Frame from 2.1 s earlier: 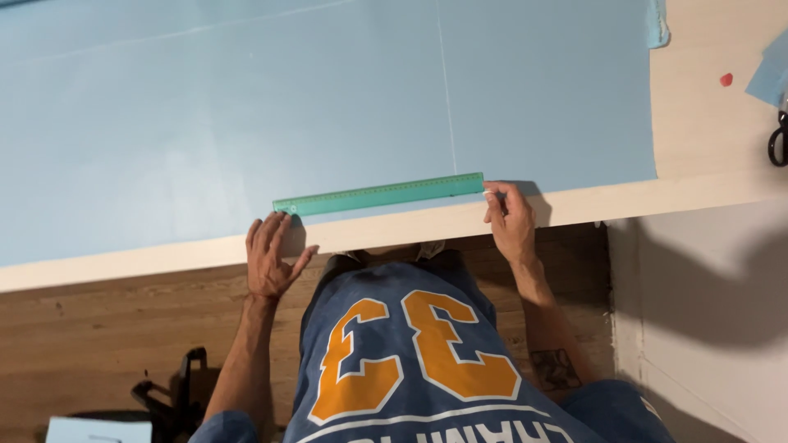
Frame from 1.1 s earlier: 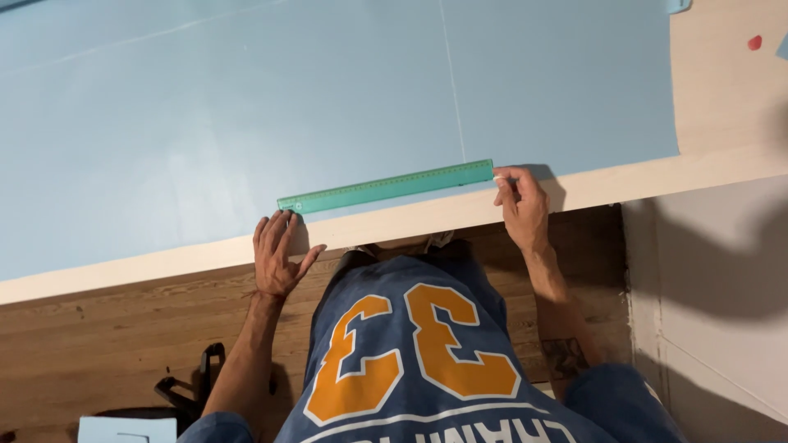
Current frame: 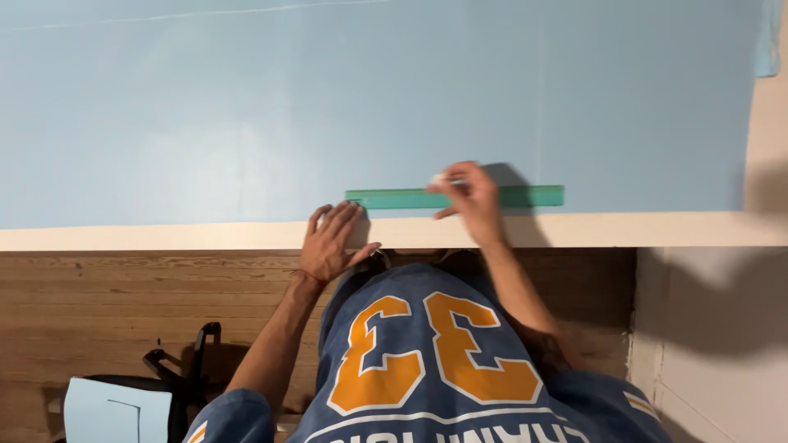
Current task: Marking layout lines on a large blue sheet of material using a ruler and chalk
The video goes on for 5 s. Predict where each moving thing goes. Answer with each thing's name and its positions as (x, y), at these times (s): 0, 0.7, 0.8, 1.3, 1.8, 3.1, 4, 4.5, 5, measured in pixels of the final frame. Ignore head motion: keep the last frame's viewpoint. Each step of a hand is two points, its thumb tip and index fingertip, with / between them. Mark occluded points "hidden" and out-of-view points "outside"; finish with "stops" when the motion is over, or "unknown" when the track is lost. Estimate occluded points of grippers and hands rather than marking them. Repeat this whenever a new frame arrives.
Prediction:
green plastic ruler: (454, 197) (425, 197) (423, 197) (431, 196) (430, 200) (462, 202) (298, 133) (327, 103) (326, 102)
white tailor's chalk: (437, 180) (357, 184) (357, 184) (353, 180) (361, 182) (464, 165) (444, 196) (402, 206) (410, 214)
left hand: (378, 242)/(361, 207) (361, 245)/(358, 214) (360, 245)/(359, 214) (363, 246)/(362, 214) (362, 247)/(360, 217) (394, 217)/(399, 207) (309, 165)/(292, 88) (336, 167)/(332, 87) (336, 172)/(333, 88)
right hand: (441, 180)/(446, 172) (355, 187)/(355, 180) (357, 186)/(356, 180) (355, 181)/(355, 178) (362, 179)/(362, 179) (466, 167)/(466, 160) (447, 199)/(447, 194) (402, 209)/(403, 202) (410, 217)/(411, 212)

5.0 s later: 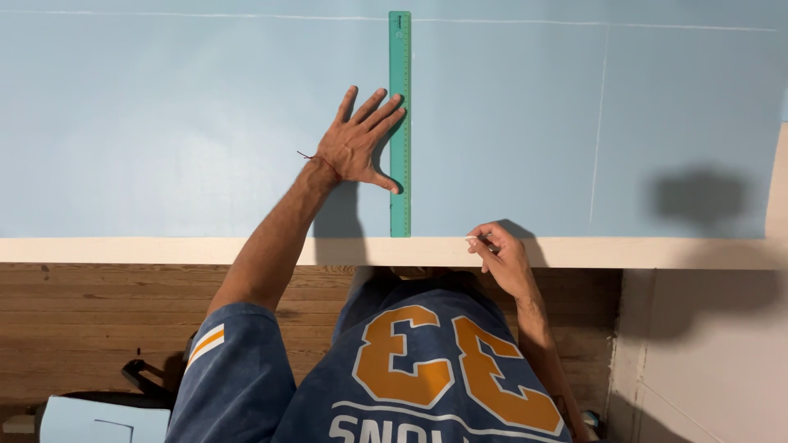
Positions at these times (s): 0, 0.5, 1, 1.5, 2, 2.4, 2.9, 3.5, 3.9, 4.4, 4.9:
green plastic ruler: (400, 124) (402, 124) (401, 126) (401, 125) (398, 125) (399, 128) (398, 128) (398, 126) (358, 155) (352, 189) (348, 135)
white tailor's chalk: (472, 237) (471, 239) (468, 239) (464, 235) (456, 176) (423, 34) (413, 18) (418, 256) (426, 278) (456, 249) (459, 162)
left hand: (404, 194)/(406, 110) (399, 198)/(404, 108) (397, 198)/(404, 109) (396, 199)/(403, 110) (395, 198)/(402, 110) (398, 197)/(403, 110) (396, 199)/(403, 112) (398, 194)/(403, 108) (373, 196)/(356, 143) (361, 226)/(343, 187) (346, 178)/(318, 142)
right hand: (473, 241)/(472, 236) (471, 243)/(471, 244) (470, 242)/(469, 243) (465, 235)/(465, 237) (458, 178)/(464, 177) (423, 33)/(425, 30) (416, 19)/(413, 19) (412, 261)/(415, 258) (428, 278)/(423, 277) (459, 249)/(450, 246) (458, 164)/(459, 161)

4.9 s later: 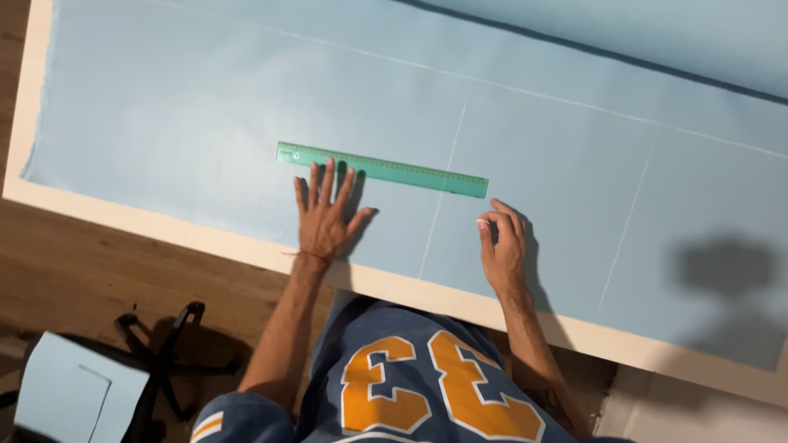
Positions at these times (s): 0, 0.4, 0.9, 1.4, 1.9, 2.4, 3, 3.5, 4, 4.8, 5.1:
green plastic ruler: (383, 170) (383, 167) (375, 161) (373, 161) (373, 161) (372, 161) (370, 163) (362, 162) (350, 164) (348, 167) (356, 166)
white tailor's chalk: (483, 221) (476, 217) (468, 211) (467, 212) (468, 211) (468, 211) (477, 202) (278, 126) (275, 131) (289, 135) (290, 128)
left hand: (371, 209)/(353, 170) (348, 212)/(334, 168) (338, 204)/(322, 160) (339, 202)/(319, 158) (339, 203)/(321, 159) (340, 205)/(321, 159) (328, 206)/(313, 156) (301, 206)/(298, 159) (296, 208)/(298, 162) stops
right hand: (481, 223)/(482, 220) (475, 217)/(474, 216) (465, 211)/(466, 210) (466, 210)/(466, 211) (465, 210)/(466, 210) (466, 210)/(466, 211) (483, 202)/(482, 201) (275, 128)/(278, 119) (274, 127)/(276, 126) (289, 129)/(291, 131) (292, 124)/(288, 130)

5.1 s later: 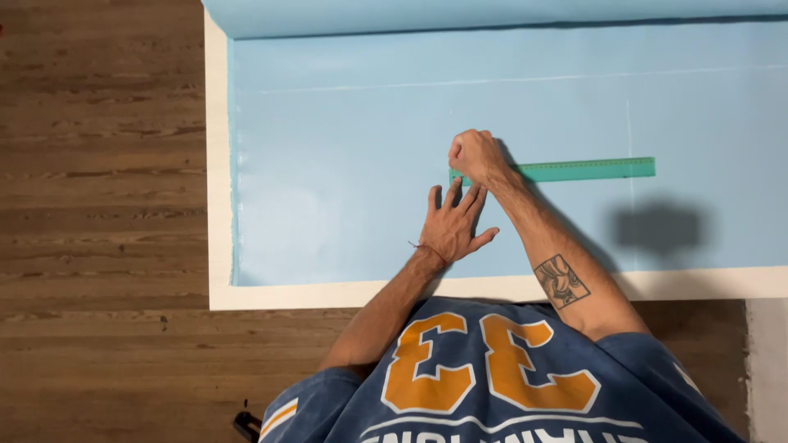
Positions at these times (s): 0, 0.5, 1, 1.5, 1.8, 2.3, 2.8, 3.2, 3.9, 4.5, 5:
green plastic ruler: (553, 171) (552, 173) (542, 173) (546, 219) (543, 244) (546, 248) (549, 249) (547, 247) (550, 251) (537, 250) (533, 251)
white tailor's chalk: (451, 160) (450, 150) (645, 174) (657, 223) (648, 252) (649, 257) (655, 261) (655, 259) (480, 236) (451, 238) (453, 238)
left hand: (497, 230)/(485, 188) (493, 230)/(481, 186) (487, 226)/(460, 189) (473, 264)/(451, 231) (471, 281)/(452, 253) (470, 285)/(455, 261) (468, 285)/(452, 262) (465, 286)/(450, 261) (466, 285)/(463, 263) (460, 282)/(460, 260) (458, 281)/(458, 262)
right hand: (453, 156)/(450, 162) (453, 144)/(449, 140) (654, 169)/(650, 167) (664, 220)/(658, 216) (656, 248)/(653, 242) (658, 254)/(655, 253) (660, 259)/(657, 259) (659, 257)/(656, 255) (480, 240)/(483, 229) (453, 242)/(450, 236) (454, 239)/(455, 232)

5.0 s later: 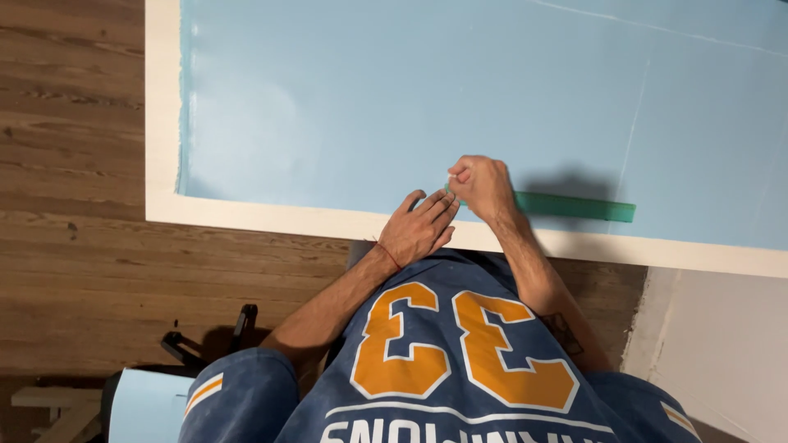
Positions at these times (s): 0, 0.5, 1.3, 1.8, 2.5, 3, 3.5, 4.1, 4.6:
green plastic ruler: (539, 203) (538, 203) (499, 193) (431, 135) (450, 105) stops
white tailor's chalk: (449, 180) (454, 174) (530, 207) (477, 227) (520, 225) (507, 223) (500, 224) (499, 223) (499, 213)
left hand: (456, 225)/(457, 205) (455, 227)/(457, 204) (419, 202)/(418, 180) (443, 101)/(428, 34) (443, 166)/(451, 75) stops
right hand: (451, 181)/(452, 173) (453, 175)/(454, 167) (531, 207)/(531, 202) (478, 228)/(471, 229) (521, 225)/(516, 221) (508, 225)/(506, 219) (501, 226)/(499, 219) (499, 225)/(497, 217) (504, 219)/(501, 206)

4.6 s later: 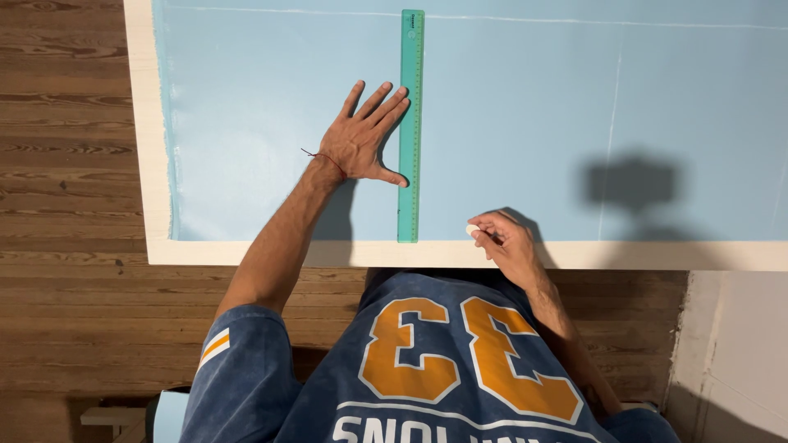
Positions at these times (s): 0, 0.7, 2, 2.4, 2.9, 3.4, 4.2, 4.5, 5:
green plastic ruler: (410, 127) (410, 127) (409, 128) (411, 129) (408, 126) (380, 137) (346, 175) (341, 167) (333, 149)
white tailor's chalk: (473, 229) (465, 224) (446, 43) (427, 15) (427, 148) (456, 252) (468, 212) (449, 194) (440, 186)
left hand: (412, 187)/(410, 100) (407, 190)/(407, 98) (406, 190)/(405, 101) (409, 191)/(408, 101) (408, 188)/(407, 100) (393, 198)/(372, 113) (354, 216)/(323, 182) (330, 211)/(312, 179) (307, 202)/(294, 160)
right hand: (478, 235)/(475, 222) (465, 227)/(463, 222) (445, 42)/(448, 38) (430, 12)/(428, 14) (426, 151)/(430, 152) (458, 257)/(454, 251) (468, 217)/(467, 213) (447, 196)/(449, 195) (437, 185)/(438, 186)

